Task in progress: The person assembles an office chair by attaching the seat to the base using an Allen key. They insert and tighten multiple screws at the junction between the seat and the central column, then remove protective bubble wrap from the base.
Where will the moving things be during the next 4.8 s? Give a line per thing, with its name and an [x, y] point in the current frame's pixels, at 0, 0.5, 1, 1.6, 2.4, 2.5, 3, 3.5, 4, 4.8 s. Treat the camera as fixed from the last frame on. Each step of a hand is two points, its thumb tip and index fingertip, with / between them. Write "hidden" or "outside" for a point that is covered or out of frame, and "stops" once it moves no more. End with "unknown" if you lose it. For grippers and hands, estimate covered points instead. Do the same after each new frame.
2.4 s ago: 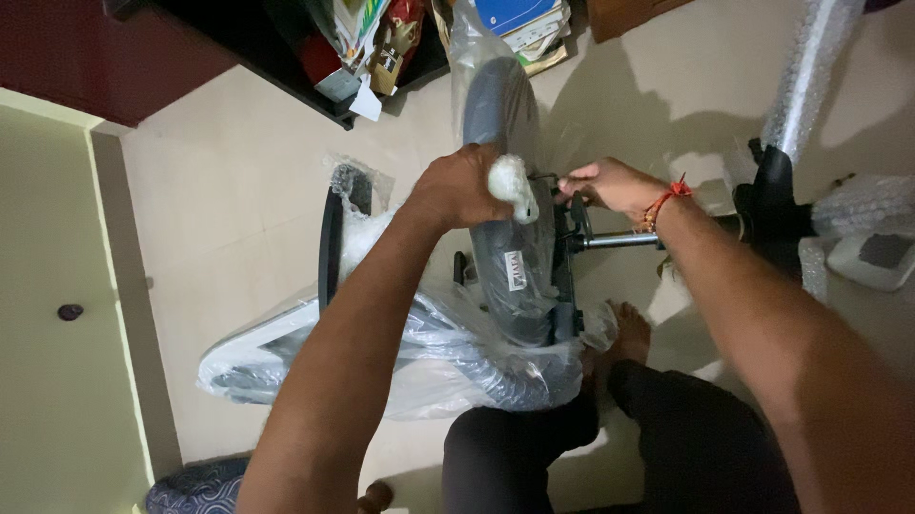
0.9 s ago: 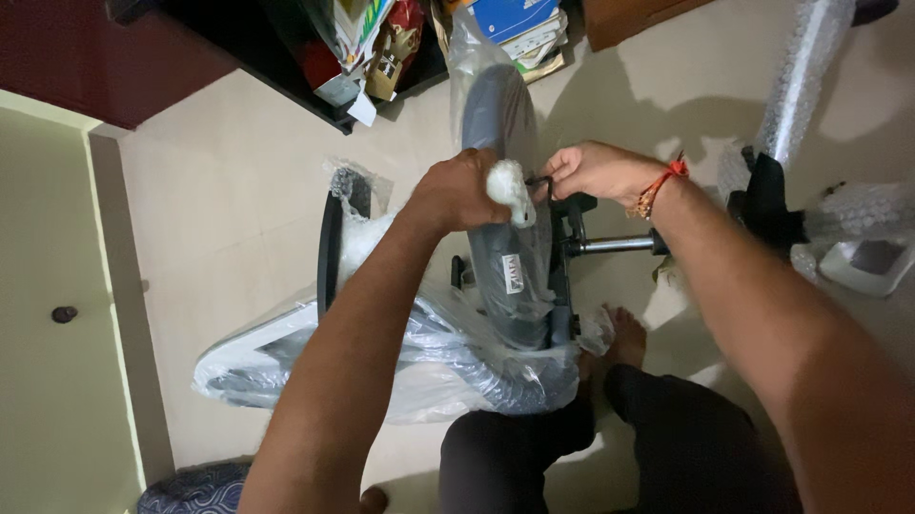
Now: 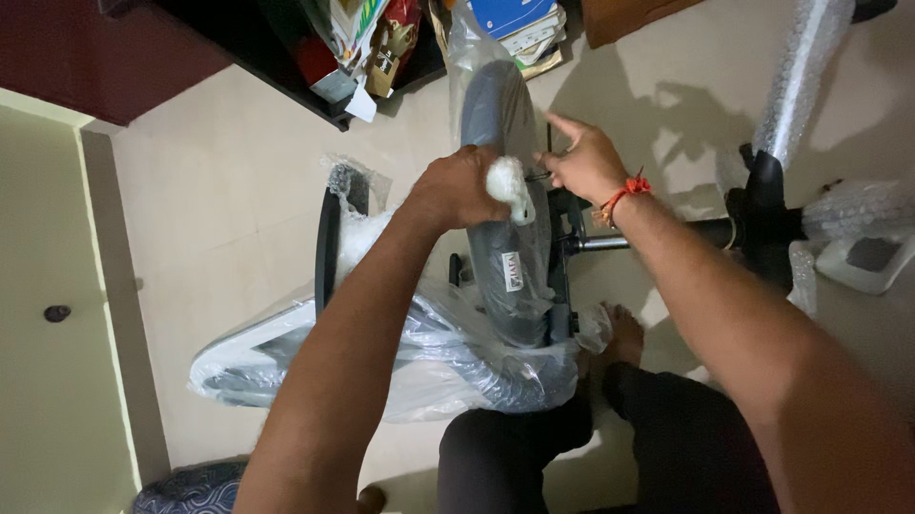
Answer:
black L-shaped Allen key: [549, 153] [551, 158] [552, 181] [542, 180] [546, 147] [546, 146] [549, 150] [554, 180] [546, 181] [540, 177]
right hand: [539, 162]/[551, 115] [553, 175]/[551, 131] [550, 184]/[563, 214] [553, 184]/[544, 176] [537, 150]/[550, 130] [540, 155]/[558, 119] [545, 146]/[549, 122] [564, 181]/[570, 202] [553, 184]/[565, 206] [553, 174]/[545, 175]

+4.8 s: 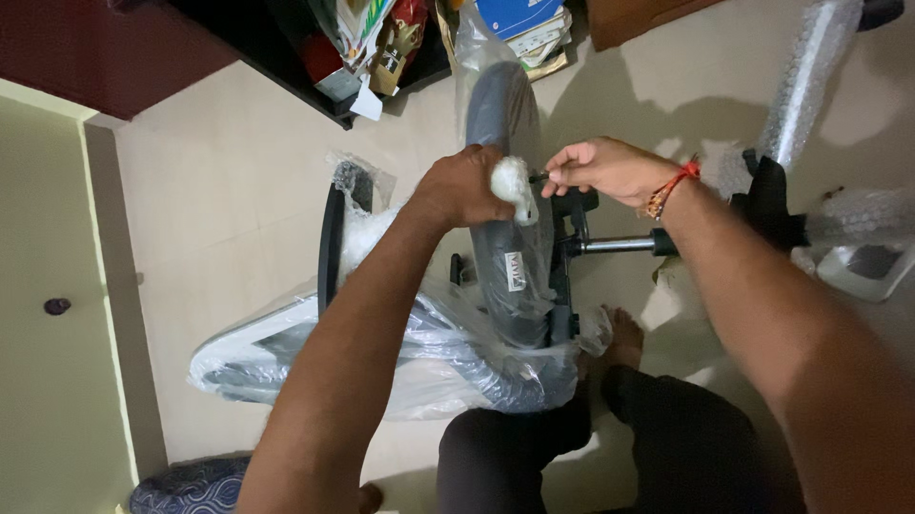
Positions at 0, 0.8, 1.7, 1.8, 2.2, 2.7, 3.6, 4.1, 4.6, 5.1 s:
black L-shaped Allen key: [543, 177] [553, 168] [551, 184] [550, 185] [551, 182] [553, 141] [561, 180] [554, 179] [546, 182] [553, 142]
right hand: [556, 174]/[548, 175] [554, 161]/[561, 160] [565, 187]/[543, 173] [561, 195]/[543, 176] [557, 214]/[550, 169] [540, 135]/[550, 170] [570, 175]/[572, 198] [555, 184]/[565, 208] [557, 184]/[544, 174] [541, 147]/[547, 159]

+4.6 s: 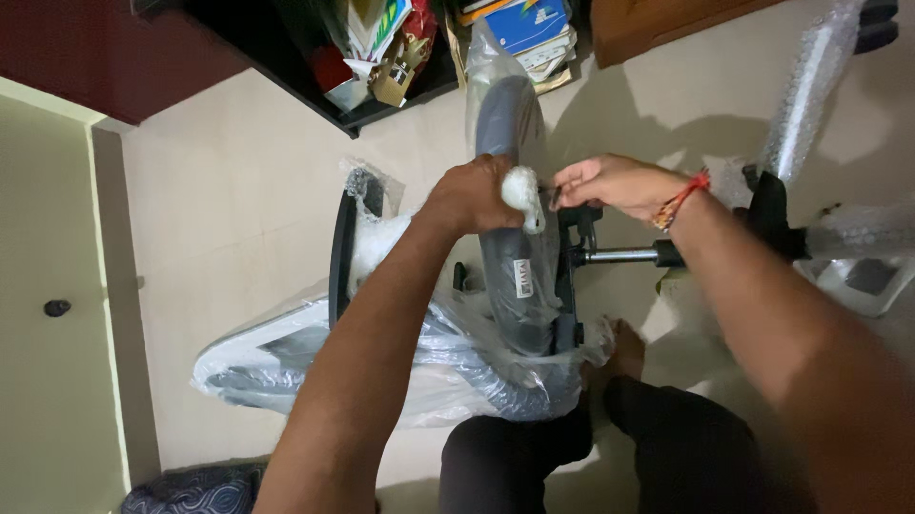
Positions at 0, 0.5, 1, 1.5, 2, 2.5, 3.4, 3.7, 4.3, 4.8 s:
black L-shaped Allen key: [553, 194] [560, 156] [558, 157] [565, 195] [552, 188] [557, 193] [558, 161] [554, 176] [557, 187] [557, 190]
right hand: [563, 196]/[551, 187] [549, 161]/[554, 172] [555, 170]/[558, 134] [564, 181]/[562, 211] [559, 192]/[554, 173] [564, 215]/[539, 189] [554, 169]/[565, 129] [552, 172]/[545, 181] [557, 197]/[566, 204] [553, 201]/[557, 210]

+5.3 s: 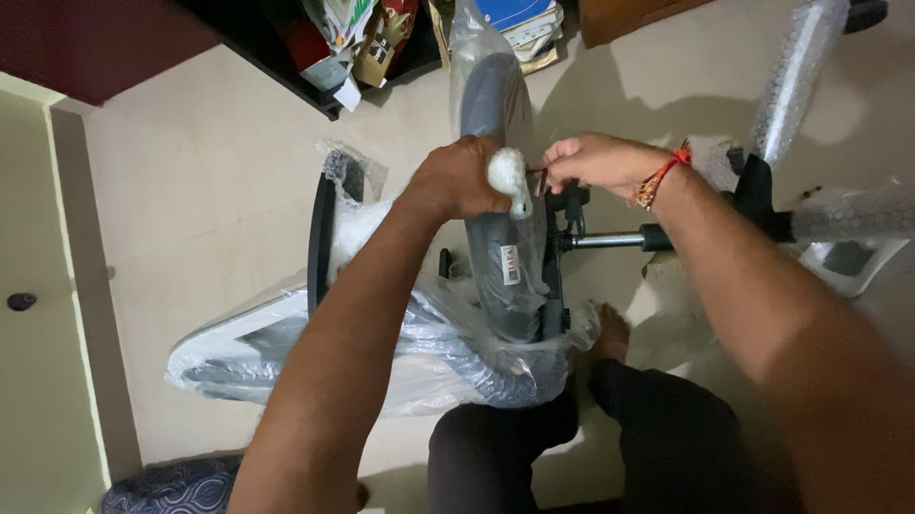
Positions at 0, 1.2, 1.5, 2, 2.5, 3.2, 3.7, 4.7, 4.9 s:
black L-shaped Allen key: [542, 177] [545, 167] [548, 174] [537, 167] [533, 172] [536, 165] [540, 181] [535, 162] [539, 155]
right hand: [552, 174]/[540, 174] [553, 159]/[543, 164] [550, 181]/[547, 193] [538, 177]/[535, 172] [542, 174]/[535, 169] [541, 154]/[538, 156] [541, 187]/[550, 200] [524, 170]/[542, 160] [527, 139]/[545, 156]

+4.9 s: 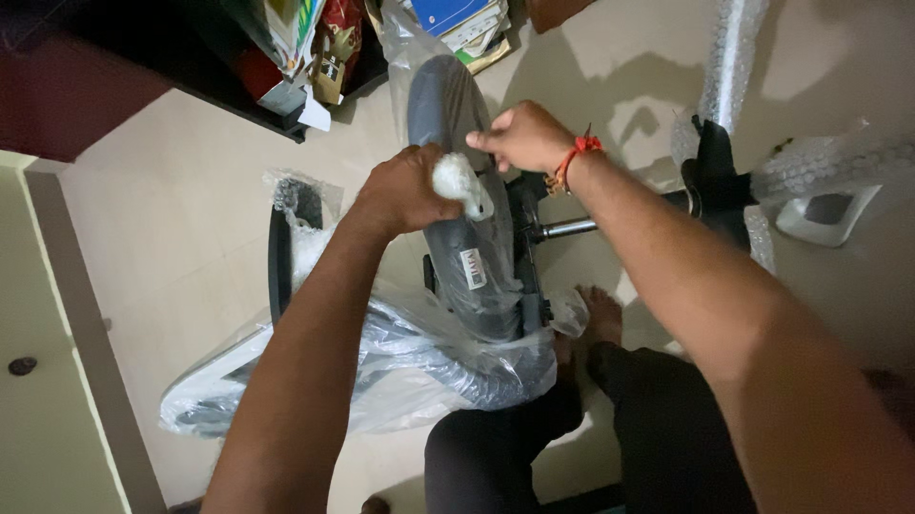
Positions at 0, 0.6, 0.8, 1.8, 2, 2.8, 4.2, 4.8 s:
black L-shaped Allen key: [488, 154] [495, 152] [494, 148] [495, 170] [486, 170] [481, 177] [491, 153] [493, 154]
right hand: [471, 141]/[495, 154] [483, 141]/[492, 128] [485, 152]/[493, 131] [494, 194]/[501, 185] [507, 223]/[490, 159] [485, 210]/[493, 183] [481, 140]/[483, 124] [493, 175]/[494, 131]

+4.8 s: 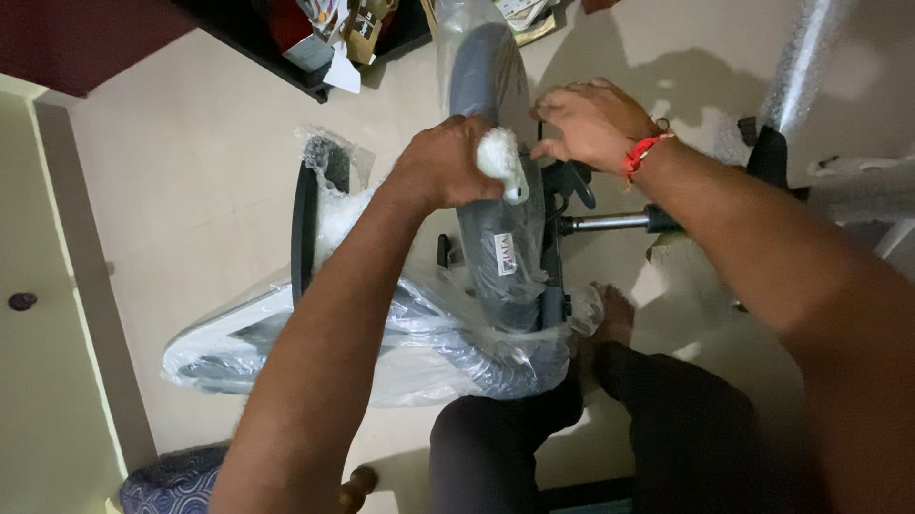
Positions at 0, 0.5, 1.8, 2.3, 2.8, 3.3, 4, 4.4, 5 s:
black L-shaped Allen key: [539, 133] [534, 148] [537, 154] [533, 153] [529, 156] [533, 152] [567, 137] [594, 226] [559, 201]
left hand: [496, 197]/[488, 136] [497, 195]/[489, 135] [495, 198]/[488, 135] [492, 197]/[482, 143] [491, 196]/[481, 137] [490, 194]/[483, 139] [491, 194]/[483, 126] [483, 194]/[472, 126] [488, 191]/[476, 127]
right hand: [536, 155]/[543, 108] [532, 150]/[559, 153] [520, 152]/[551, 180] [525, 150]/[550, 182] [526, 155]/[534, 181] [529, 158]/[536, 171] [569, 118]/[562, 137] [653, 172]/[621, 187] [568, 200]/[556, 203]

